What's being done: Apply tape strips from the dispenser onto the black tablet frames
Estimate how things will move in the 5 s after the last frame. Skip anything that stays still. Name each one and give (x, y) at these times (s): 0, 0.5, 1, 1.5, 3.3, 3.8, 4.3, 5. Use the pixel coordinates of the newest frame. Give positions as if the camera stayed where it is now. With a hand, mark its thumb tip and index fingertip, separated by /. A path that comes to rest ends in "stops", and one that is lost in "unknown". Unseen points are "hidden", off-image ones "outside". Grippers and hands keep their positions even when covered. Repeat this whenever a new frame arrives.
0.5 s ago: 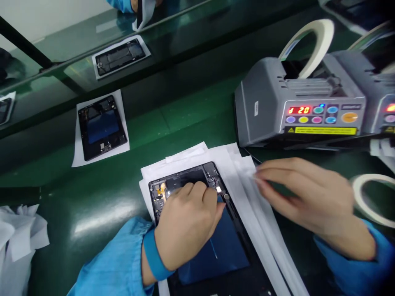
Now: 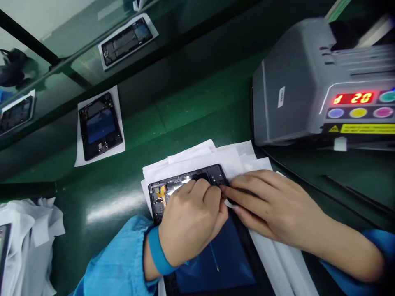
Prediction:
black tablet frame on white sheet: (100, 125) (100, 125) (100, 125) (100, 125) (55, 142) (88, 179) (127, 223) (127, 223)
short white tape strip: (227, 202) (226, 209) (219, 189) (216, 188) (217, 190) (217, 190) (217, 190) hidden
long white tape strip: hidden hidden hidden hidden outside outside (294, 173) (154, 196)
left hand: (219, 197)/(216, 203) (213, 205)/(213, 202) (211, 215)/(215, 196) (212, 217)/(215, 198) (65, 161)/(64, 170) unknown
right hand: (236, 201)/(222, 190) (232, 208)/(220, 193) (227, 189)/(222, 186) (223, 191)/(222, 190) outside outside unknown

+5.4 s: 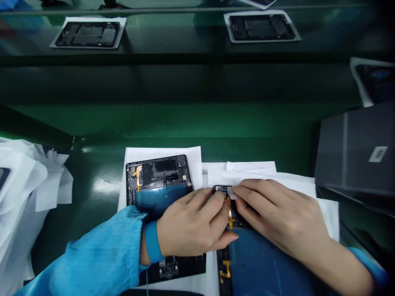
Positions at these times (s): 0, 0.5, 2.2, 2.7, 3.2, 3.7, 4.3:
short white tape strip: hidden hidden outside (337, 230) (346, 240) (349, 239) (354, 237)
left hand: (241, 239)/(228, 202) (241, 244)/(224, 205) outside (330, 234)/(313, 226) (349, 236)/(319, 230) (345, 234)/(321, 234) (342, 228)/(322, 229)
right hand: (240, 195)/(234, 193) (246, 210)/(228, 197) outside (345, 232)/(328, 224) (353, 238)/(329, 228) (357, 241)/(327, 231) (359, 237)/(334, 224)

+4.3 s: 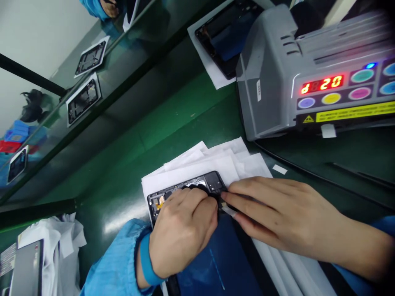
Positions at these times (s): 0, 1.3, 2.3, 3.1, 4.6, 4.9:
short white tape strip: (227, 209) (226, 219) (216, 199) hidden hidden hidden
long white tape strip: hidden hidden hidden hidden (169, 250) (146, 215)
left hand: (216, 205)/(216, 208) (210, 211)/(212, 210) (206, 230)/(213, 208) (201, 227)/(211, 207) (158, 240)/(159, 213) (160, 239)/(163, 213)
right hand: (236, 206)/(224, 200) (232, 217)/(219, 203) (226, 200)/(217, 198) (222, 202)/(217, 201) (184, 233)/(178, 228) (159, 206)/(160, 205)

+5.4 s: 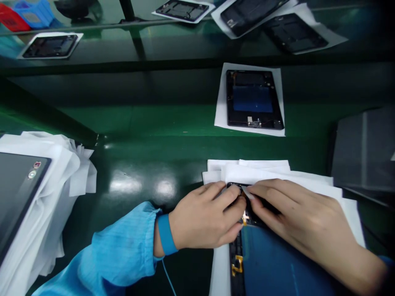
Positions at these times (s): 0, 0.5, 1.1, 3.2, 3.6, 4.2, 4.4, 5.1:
long white tape strip: (247, 192) (244, 188) (265, 200) hidden hidden hidden hidden hidden
short white tape strip: hidden hidden hidden hidden (374, 219) (353, 225) (356, 228) (352, 226)
left hand: (244, 225)/(244, 200) (239, 221)/(240, 200) (249, 211)/(253, 190) unknown
right hand: (254, 195)/(250, 192) (258, 197)/(246, 197) (326, 246)/(298, 232) unknown

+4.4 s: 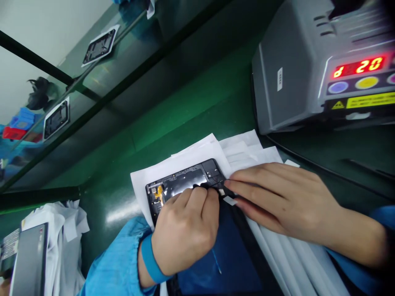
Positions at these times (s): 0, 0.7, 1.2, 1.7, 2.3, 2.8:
short white tape strip: (229, 200) (222, 200) (222, 202) (227, 208) (211, 185) (216, 181)
left hand: (213, 201)/(214, 198) (211, 196)/(213, 193) (210, 192)/(213, 195) (210, 199)/(212, 205) (205, 196)/(208, 206) (205, 196)/(210, 206)
right hand: (236, 194)/(229, 187) (229, 197)/(217, 182) (230, 199)/(219, 188) (233, 204)/(218, 191) (221, 184)/(215, 177) (227, 180)/(218, 180)

